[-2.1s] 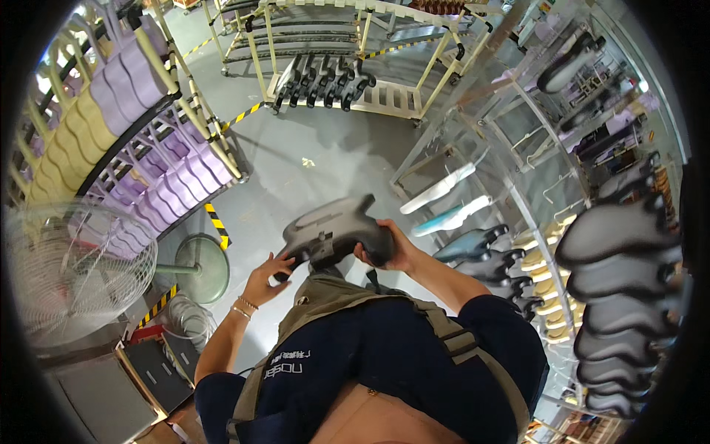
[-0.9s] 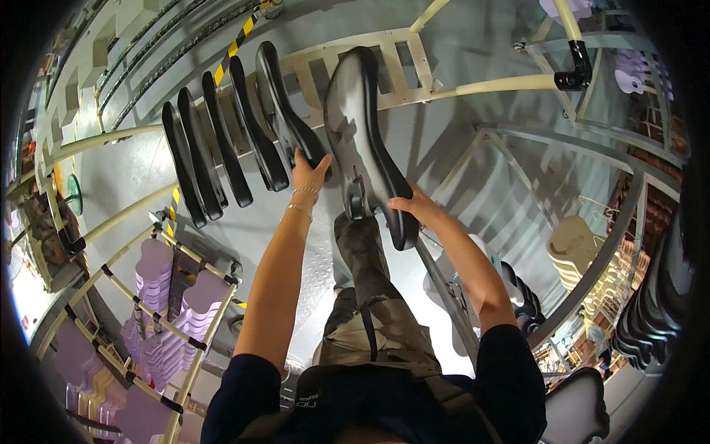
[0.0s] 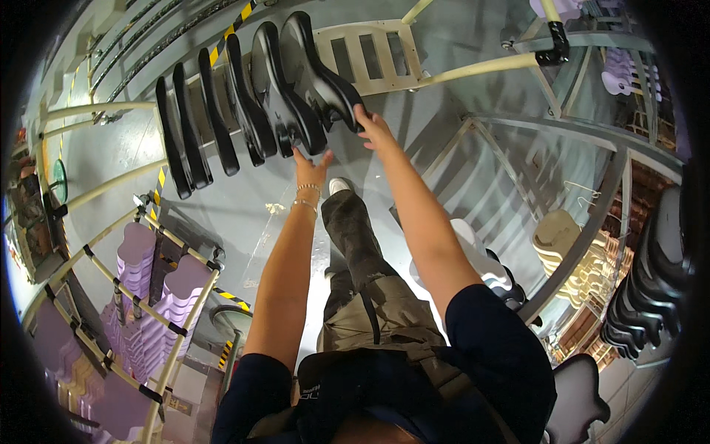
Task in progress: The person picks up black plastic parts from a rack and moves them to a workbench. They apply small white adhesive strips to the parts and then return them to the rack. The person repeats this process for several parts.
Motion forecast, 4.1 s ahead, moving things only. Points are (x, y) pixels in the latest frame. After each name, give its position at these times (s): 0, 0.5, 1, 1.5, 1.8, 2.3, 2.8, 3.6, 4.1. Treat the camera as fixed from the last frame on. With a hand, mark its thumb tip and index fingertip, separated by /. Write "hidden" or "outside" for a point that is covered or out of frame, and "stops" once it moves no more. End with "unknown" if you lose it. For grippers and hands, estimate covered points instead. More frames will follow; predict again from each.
black-edged silver guitar body: (577, 400) (577, 400) (577, 400) (595, 401) (599, 400) (528, 443) outside (386, 439) (381, 443)
left hand: (331, 153)/(292, 148) (360, 298)/(340, 285) outside outside outside outside outside outside outside
right hand: (355, 109)/(359, 116) (357, 282)/(353, 287) (455, 439)/(455, 432) (567, 429)/(580, 422) (594, 420)/(597, 418) (576, 421)/(592, 409) (440, 393)/(418, 394) outside/(356, 442) outside

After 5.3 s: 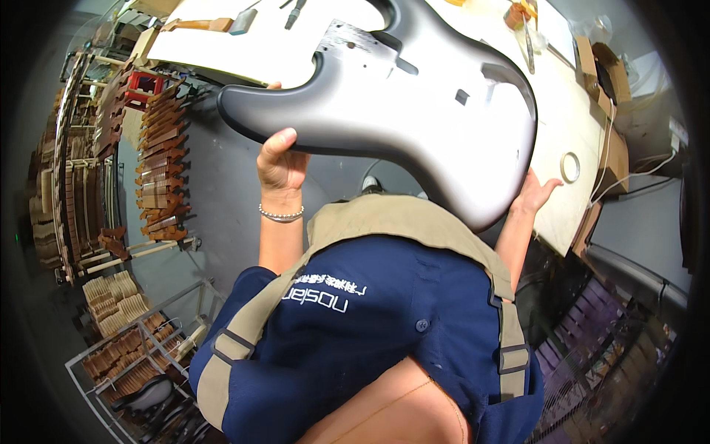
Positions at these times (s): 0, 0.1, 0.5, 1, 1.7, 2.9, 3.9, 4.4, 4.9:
black-edged silver guitar body: (410, 105) (416, 94) (454, 105) (505, 94) (465, 49) (375, 69) (397, 84) (427, 111) (444, 136)
left hand: (278, 132)/(280, 84) (288, 134)/(277, 63) (301, 75)/outside (435, 11)/outside outside (163, 42)/(208, 2) (253, 145)/(255, 119) (237, 123)/(253, 106) (233, 115)/(286, 97)
right hand: (562, 182)/(519, 152) (560, 176)/(520, 146) (521, 140)/(507, 123) (595, 196)/(590, 170) (623, 126)/(576, 75) (472, 116)/(467, 100) (513, 123)/(509, 107) (573, 127)/(517, 95) (585, 168)/(543, 138)

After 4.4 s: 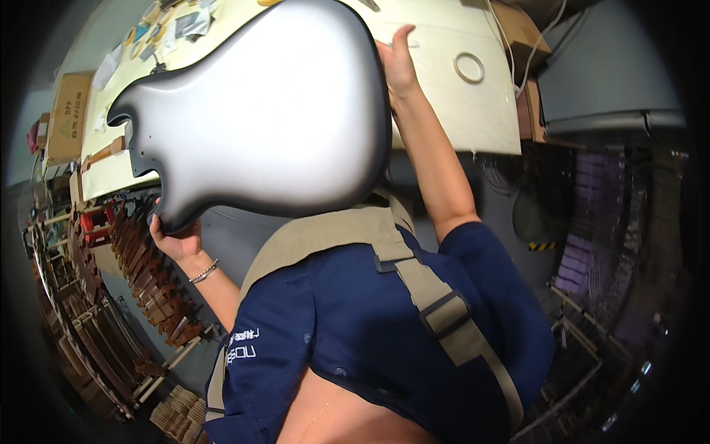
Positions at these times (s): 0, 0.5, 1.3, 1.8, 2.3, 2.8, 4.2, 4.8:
black-edged silver guitar body: (266, 117) (272, 143) (454, 369) (473, 402) (524, 384) (531, 391) (526, 403) (521, 392)
left hand: (153, 220)/(157, 200) (142, 219)/(168, 181) (350, 320)/(382, 302) (463, 368)/(471, 368) (520, 331)/(524, 342) (533, 337)/(536, 337) (518, 372)/(523, 363) (515, 381)/(522, 367)
right hand: (412, 24)/(347, 39) (459, 51)/(402, 55) (453, 255)/(426, 230) (456, 379)/(456, 373) (502, 391)/(503, 377) (519, 383)/(517, 376) (517, 397)/(513, 393) (510, 386)/(502, 383)

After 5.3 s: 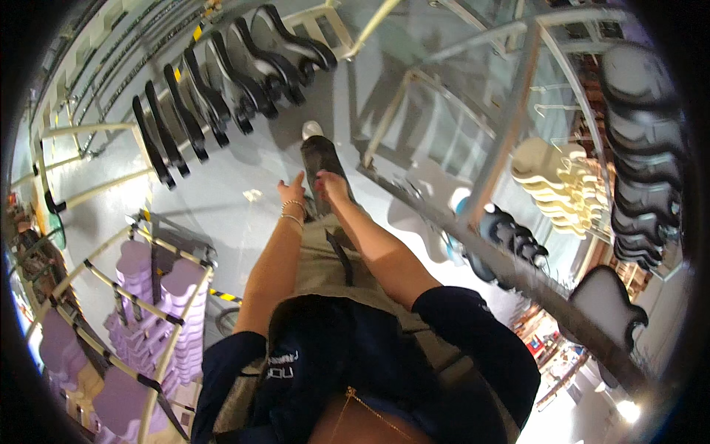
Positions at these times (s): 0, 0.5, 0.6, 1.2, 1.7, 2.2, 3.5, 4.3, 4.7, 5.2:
black-edged silver guitar body: (605, 316) (605, 316) (605, 316) (605, 316) (624, 298) (616, 344) (429, 423) (424, 430) (422, 432) (420, 437)
left hand: (301, 169)/(281, 180) (298, 222)/(256, 214) (385, 335)/(325, 335) (553, 376)/(566, 377) (596, 372)/(618, 369) (608, 371)/(616, 373) (466, 428)/(458, 429) (459, 430)/(458, 429) (458, 431)/(455, 431) (459, 434)/(452, 432)
right hand: (323, 170)/(318, 180) (370, 282)/(366, 268) (418, 332)/(412, 317) (579, 374)/(589, 367) (631, 321)/(635, 316) (630, 336)/(631, 331) (404, 438)/(401, 426) outside/(393, 437) outside/(392, 441) outside

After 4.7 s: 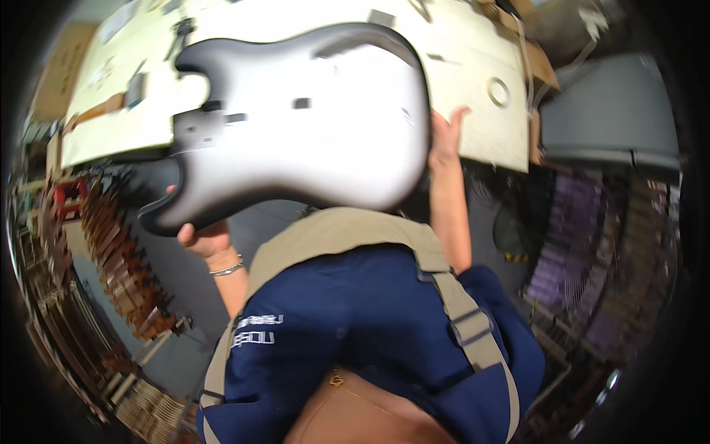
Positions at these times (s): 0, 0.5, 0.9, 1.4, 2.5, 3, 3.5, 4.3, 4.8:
black-edged silver guitar body: (305, 128) (324, 111) (318, 113) (375, 81) (476, 57) (493, 59) (428, 8) outside outside
thin metal blade tool: (420, 9) (420, 9) (420, 9) (420, 9) (420, 9) (420, 9) (420, 9) outside outside
left hand: (188, 228)/(174, 186) (164, 206)/(178, 169) (173, 212)/(187, 152) (244, 185)/(175, 56) outside (201, 16)/outside (177, 226)/(89, 67) (368, 34)/outside unknown
right hand: (470, 108)/(418, 99) (480, 77)/(419, 71) (481, 102)/(437, 96) (446, 93)/(424, 74) (516, 72)/(570, 38) (598, 70)/(562, 27) outside outside outside

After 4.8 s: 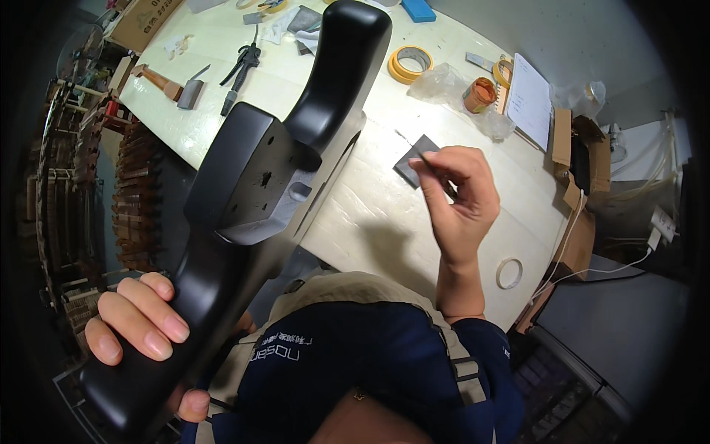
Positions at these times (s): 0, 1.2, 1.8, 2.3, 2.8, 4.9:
black-edged silver guitar body: (255, 211) (252, 206) (246, 205) (243, 205) (242, 205) (238, 198)
thin metal blade tool: (427, 163) (357, 124) (345, 120) (336, 130) (349, 118) (333, 113)
left hand: (216, 401)/(101, 346) (205, 393)/(88, 321) (207, 391)/(87, 317) (205, 391)/(86, 321) (206, 391)/(87, 319) (196, 386)/(83, 307)
right hand: (423, 167)/(429, 149) (397, 158)/(371, 125) (397, 158)/(364, 122) (388, 165)/(357, 130) (405, 150)/(372, 121) (386, 150)/(352, 117)

